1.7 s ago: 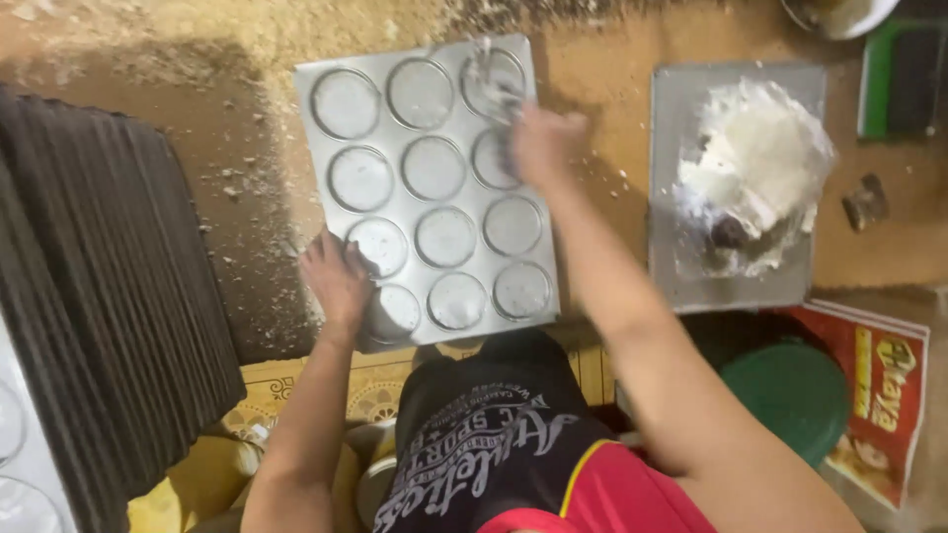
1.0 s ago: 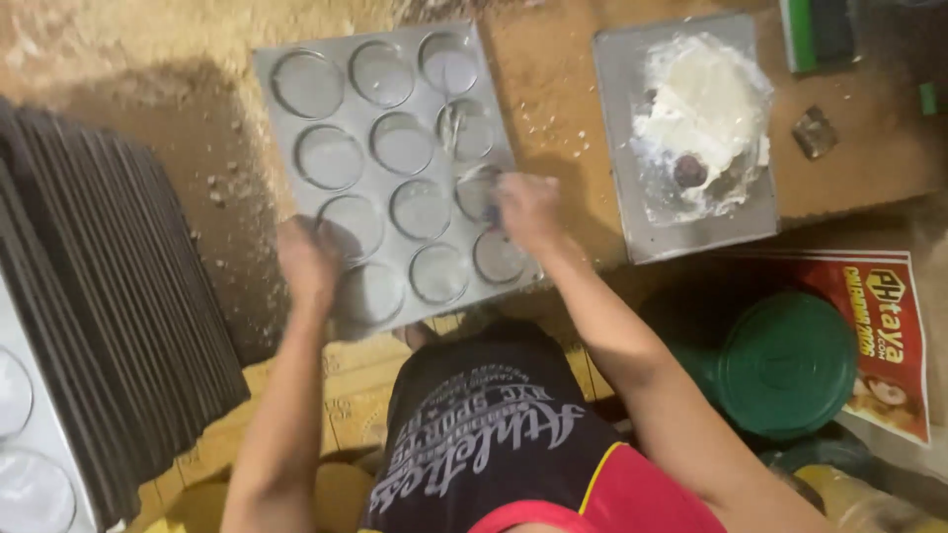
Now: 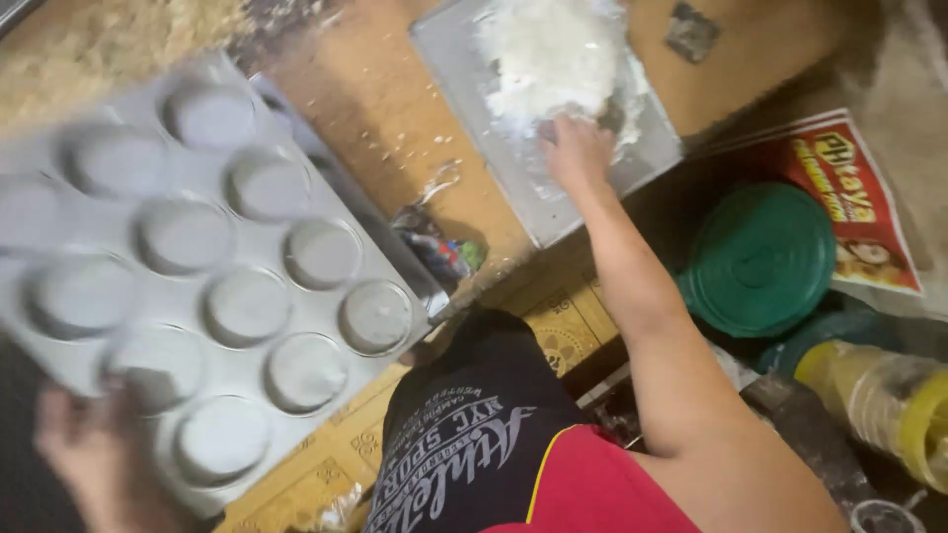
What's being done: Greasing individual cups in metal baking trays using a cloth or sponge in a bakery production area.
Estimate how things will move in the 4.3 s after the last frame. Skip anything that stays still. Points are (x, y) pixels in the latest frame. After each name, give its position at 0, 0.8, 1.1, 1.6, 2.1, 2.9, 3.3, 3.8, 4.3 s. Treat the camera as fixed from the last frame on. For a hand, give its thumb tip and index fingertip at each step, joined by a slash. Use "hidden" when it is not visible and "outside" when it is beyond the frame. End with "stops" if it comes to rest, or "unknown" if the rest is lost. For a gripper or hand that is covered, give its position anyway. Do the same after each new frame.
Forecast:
metal twelve-cup baking tray: (207, 274) (263, 270) (264, 265) (260, 274) (260, 274) (260, 274) (248, 266) (249, 275) (240, 291)
small dark round greasing sponge: (560, 130) (409, 285) (381, 313) (325, 272) (231, 141) (156, 306) (246, 251) (370, 206) (211, 356)
left hand: (118, 378)/(101, 364) (256, 393)/(239, 382) (251, 393)/(236, 383) (248, 399)/(232, 389) (256, 398)/(238, 387) (251, 404)/(237, 386) (254, 390)/(242, 385) (258, 411)/(238, 396) (264, 405)/(248, 390)
right hand: (543, 141)/(554, 134) (408, 293)/(408, 281) (386, 322)/(370, 309) (315, 286)/(314, 274) (224, 151)/(226, 140) (156, 307)/(156, 300) (246, 264)/(245, 230) (378, 212)/(369, 190) (217, 360)/(208, 338)

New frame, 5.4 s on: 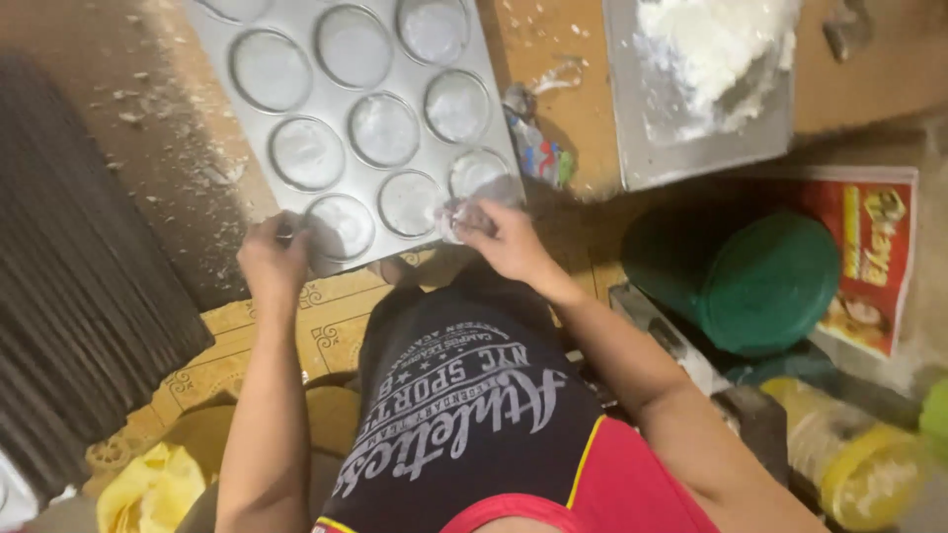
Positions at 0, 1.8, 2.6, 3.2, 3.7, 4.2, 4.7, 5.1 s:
metal twelve-cup baking tray: (363, 86) hidden hidden outside stops
frayed multicolored rag: (539, 145) (539, 145) outside outside outside outside outside outside
small dark round greasing sponge: (464, 221) (713, 67) (681, 97) stops
right hand: (459, 234)/(468, 222) (693, 67)/(711, 63) outside outside outside outside outside outside

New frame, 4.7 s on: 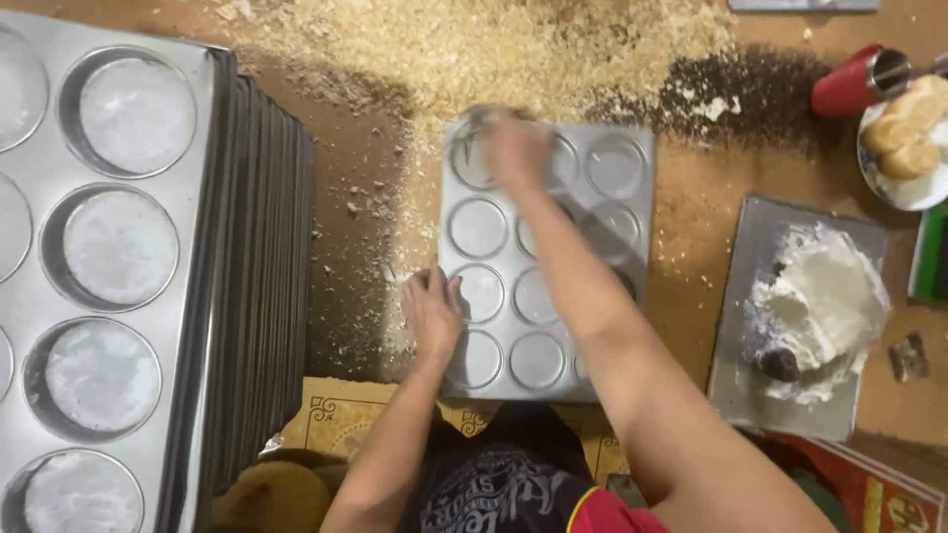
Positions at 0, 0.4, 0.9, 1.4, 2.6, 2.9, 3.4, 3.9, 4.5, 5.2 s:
frayed multicolored rag: (483, 127) (460, 137) (479, 131) (513, 140) (478, 126) (514, 173) (617, 139) (570, 178) (573, 218) (600, 269)
right hand: (489, 139)/(487, 125) (462, 149)/(467, 152) (504, 155)/(488, 142) (526, 170)/(517, 142) (494, 152)/(484, 143) (521, 181)/(521, 184) (626, 163)/(631, 158) (590, 201)/(602, 201) (594, 221)/(598, 212) (604, 280)/(602, 281)

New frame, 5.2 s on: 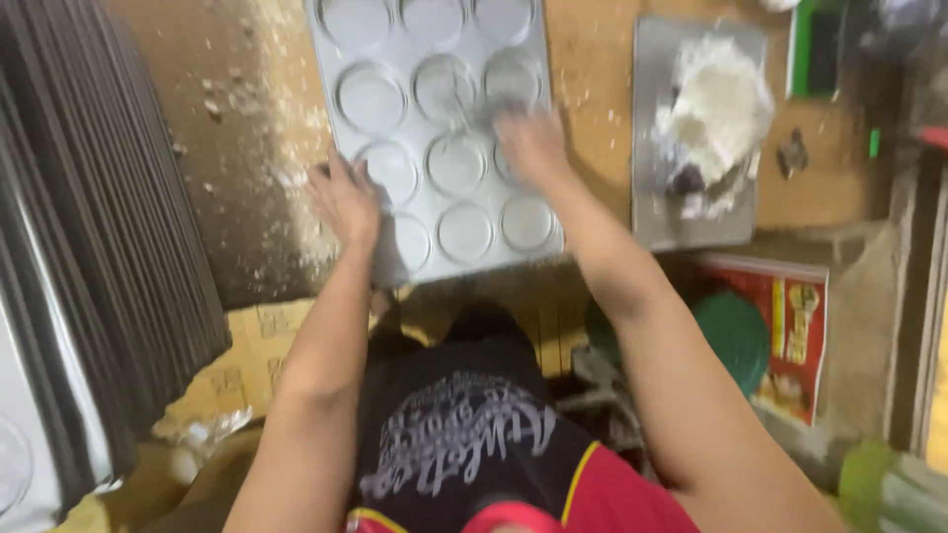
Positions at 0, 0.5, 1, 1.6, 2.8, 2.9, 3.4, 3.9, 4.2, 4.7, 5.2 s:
frayed multicolored rag: (501, 118) (520, 142) (450, 150) hidden (549, 204) (546, 172) (511, 190) (556, 209) (562, 218) (545, 196) (515, 179)
left hand: (362, 159)/(333, 143) (362, 162)/(335, 146) (358, 215)/(343, 202) (362, 225)/(357, 219) (364, 213)/(346, 196) (364, 212)/(347, 196) (363, 215)/(344, 197) (362, 213)/(345, 196) (363, 208)/(348, 195) (363, 214)/(346, 199) (369, 213)/(350, 199)
right hand: (506, 128)/(506, 131) (531, 154)/(524, 149) (454, 169)/(452, 158) (405, 228)/(394, 213) (552, 216)/(546, 204) (550, 193)/(549, 183) (518, 201)/(520, 201) (557, 230)/(558, 225) (565, 230)/(566, 223) (549, 205)/(552, 199) (528, 191)/(526, 183)

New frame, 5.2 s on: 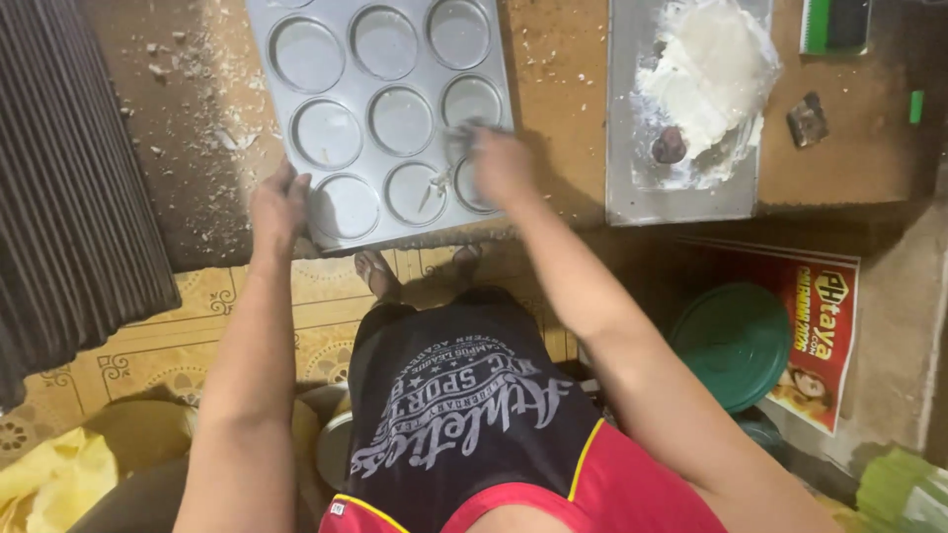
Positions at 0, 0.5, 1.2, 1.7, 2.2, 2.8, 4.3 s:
frayed multicolored rag: (465, 144) (451, 144) (435, 101) (338, 116) (295, 17) (357, 49) outside
left hand: (305, 174)/(290, 160) (306, 170)/(291, 157) (295, 188)/(278, 167) (303, 187)/(283, 157) (292, 185)/(277, 158) (299, 172)/(266, 135) (297, 131)/(274, 125)
right hand: (478, 156)/(477, 149) (464, 168)/(458, 154) (451, 122)/(449, 117) (360, 141)/(346, 123) (320, 48)/(308, 32) (364, 47)/(366, 40) (427, 10)/(428, 4)

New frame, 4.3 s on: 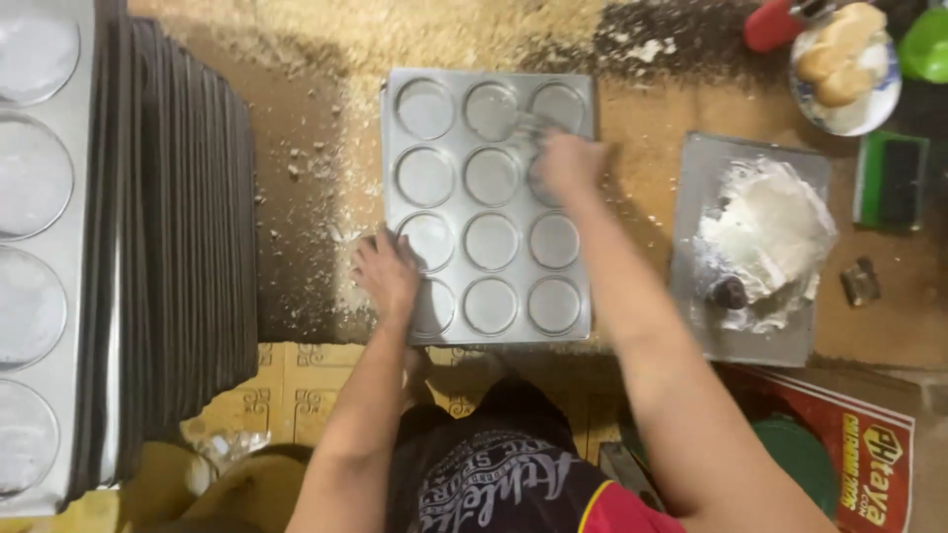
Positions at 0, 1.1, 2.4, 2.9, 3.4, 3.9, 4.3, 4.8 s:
metal twelve-cup baking tray: (490, 207) (471, 143) (484, 204) stops
frayed multicolored rag: (536, 145) (609, 260) (606, 282) stops
small dark round greasing sponge: (727, 292) (727, 292) (545, 306) (551, 201) (724, 223) (589, 162) (553, 137) (482, 99)
left hand: (404, 238)/(384, 229) (391, 124)/(409, 85) (407, 305)/(388, 285) (409, 305)/(393, 293) (408, 304)/(397, 310) (409, 304)/(395, 313) (404, 302)/(387, 292) (399, 300)/(385, 280)
right hand: (543, 162)/(543, 156) (616, 281)/(614, 272) (544, 299)/(544, 285) (551, 217)/(552, 201) (707, 224)/(723, 209) (587, 175)/(592, 158) (542, 142)/(550, 126) (484, 105)/(481, 100)

